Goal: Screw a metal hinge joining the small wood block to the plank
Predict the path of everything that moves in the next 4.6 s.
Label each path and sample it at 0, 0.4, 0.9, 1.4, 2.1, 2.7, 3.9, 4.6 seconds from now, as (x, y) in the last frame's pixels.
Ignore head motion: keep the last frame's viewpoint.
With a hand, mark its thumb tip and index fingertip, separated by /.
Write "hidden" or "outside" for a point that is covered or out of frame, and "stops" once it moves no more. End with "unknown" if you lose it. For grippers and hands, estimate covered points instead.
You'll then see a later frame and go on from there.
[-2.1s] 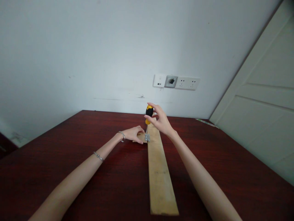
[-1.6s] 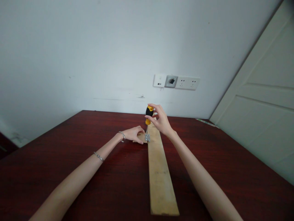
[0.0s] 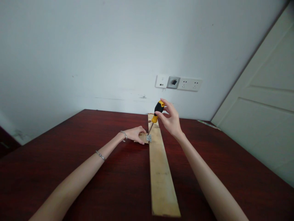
right hand: (156, 112)/(160, 99) (155, 114)/(158, 101) (155, 114)/(157, 101) (154, 115)/(155, 102) (153, 116)/(154, 105) (155, 115)/(156, 104) (153, 116)/(154, 105) (152, 117)/(154, 106)

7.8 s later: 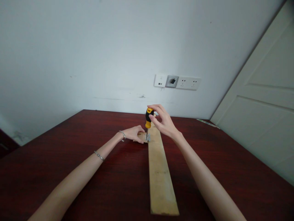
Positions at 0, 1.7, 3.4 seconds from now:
right hand: (150, 117)/(147, 107) (147, 119)/(146, 108) (146, 121)/(147, 108)

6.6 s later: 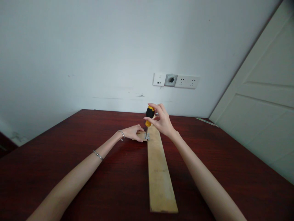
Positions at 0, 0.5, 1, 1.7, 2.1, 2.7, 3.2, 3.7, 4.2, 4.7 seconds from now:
right hand: (146, 119)/(147, 105) (146, 119)/(147, 105) (148, 117)/(146, 106) (148, 117)/(147, 105) (149, 117)/(149, 103) (150, 116)/(149, 103) (148, 117)/(148, 104) (148, 116)/(149, 103) (151, 114)/(147, 104) (148, 116)/(149, 106)

